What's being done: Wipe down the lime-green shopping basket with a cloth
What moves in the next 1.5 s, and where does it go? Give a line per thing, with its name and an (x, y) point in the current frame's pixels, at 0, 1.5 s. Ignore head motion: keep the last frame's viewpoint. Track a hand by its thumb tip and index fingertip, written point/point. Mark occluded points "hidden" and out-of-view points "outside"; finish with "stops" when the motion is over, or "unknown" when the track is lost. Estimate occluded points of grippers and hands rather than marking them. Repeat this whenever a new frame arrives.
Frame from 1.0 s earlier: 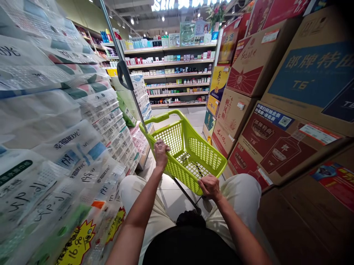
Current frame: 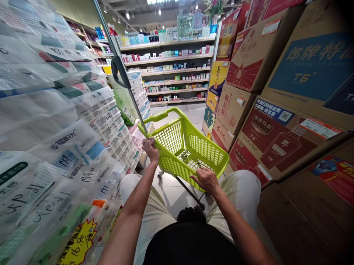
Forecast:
pale pink cloth: (148, 143) (164, 155)
left hand: (153, 147)/(153, 142) (167, 159)/(165, 154)
right hand: (190, 176)/(197, 177) (197, 174)/(203, 177)

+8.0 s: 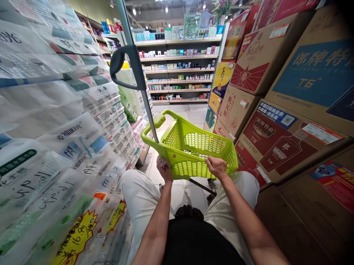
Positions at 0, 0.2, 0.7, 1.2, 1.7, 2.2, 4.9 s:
lime-green wheeled shopping basket: (191, 149) (192, 149) (192, 149) (193, 150) (194, 149) (196, 149) (199, 148)
pale pink cloth: hidden (163, 164) (161, 152) (158, 138) (161, 137) (179, 149) (168, 143)
right hand: (206, 160)/(209, 164) (207, 159)/(209, 163) (207, 160)/(209, 164) (207, 161)/(208, 164) (209, 161)/(210, 163) (211, 159)/(214, 162) (197, 152)/(195, 157)

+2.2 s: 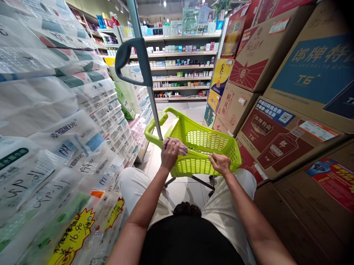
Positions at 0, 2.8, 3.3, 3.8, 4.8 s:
pale pink cloth: (177, 146) (165, 141) hidden hidden hidden
left hand: (178, 150)/(180, 145) (165, 146)/(164, 142) unknown
right hand: (210, 157)/(212, 160) (195, 150)/(193, 155) (196, 148)/(195, 153) stops

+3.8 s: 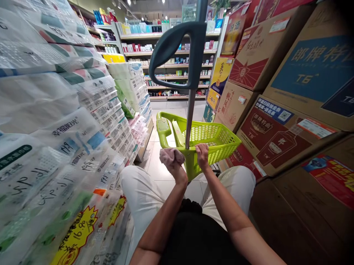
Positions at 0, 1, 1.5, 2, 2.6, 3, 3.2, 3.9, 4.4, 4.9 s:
pale pink cloth: hidden hidden (172, 153) (166, 143) (165, 144) (153, 144) (170, 143) (177, 149) (173, 147) (165, 129)
right hand: (197, 147)/(195, 152) (199, 147)/(197, 152) (211, 156)/(207, 151) (207, 154)/(201, 158) (209, 157)/(204, 160) (209, 156)/(204, 159) (209, 157)/(204, 159) (212, 158)/(207, 162) (219, 157)/(212, 157) (217, 157)/(211, 161)

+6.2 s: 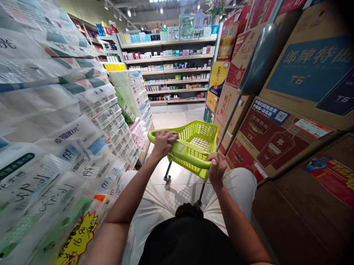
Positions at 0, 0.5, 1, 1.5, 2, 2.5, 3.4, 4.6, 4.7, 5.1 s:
lime-green wheeled shopping basket: (190, 145) (189, 146) (192, 146) (192, 143) (192, 143) (190, 143) (197, 143) stops
pale pink cloth: (170, 137) (173, 146) (175, 156) (178, 154) (160, 151) (161, 155) (166, 152) (175, 147) (175, 148) (179, 154)
right hand: (214, 159)/(208, 164) (214, 159)/(209, 164) (212, 158)/(207, 156) (217, 152)/(214, 156) (214, 148)/(212, 151) (211, 148)/(210, 153) (212, 150)/(207, 145) (208, 156)/(200, 151) stops

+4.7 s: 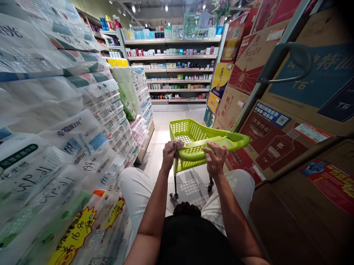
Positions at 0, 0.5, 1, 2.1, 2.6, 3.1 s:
pale pink cloth: (177, 146) (181, 153) (179, 139) hidden (175, 160) (178, 159)
left hand: (178, 145)/(180, 146) (181, 154)/(183, 153) (180, 140)/(179, 140) unknown
right hand: (209, 156)/(202, 151) (209, 155)/(202, 151) (209, 155)/(202, 151) (211, 155)/(205, 151) (212, 155)/(206, 151) (199, 157)/(196, 152)

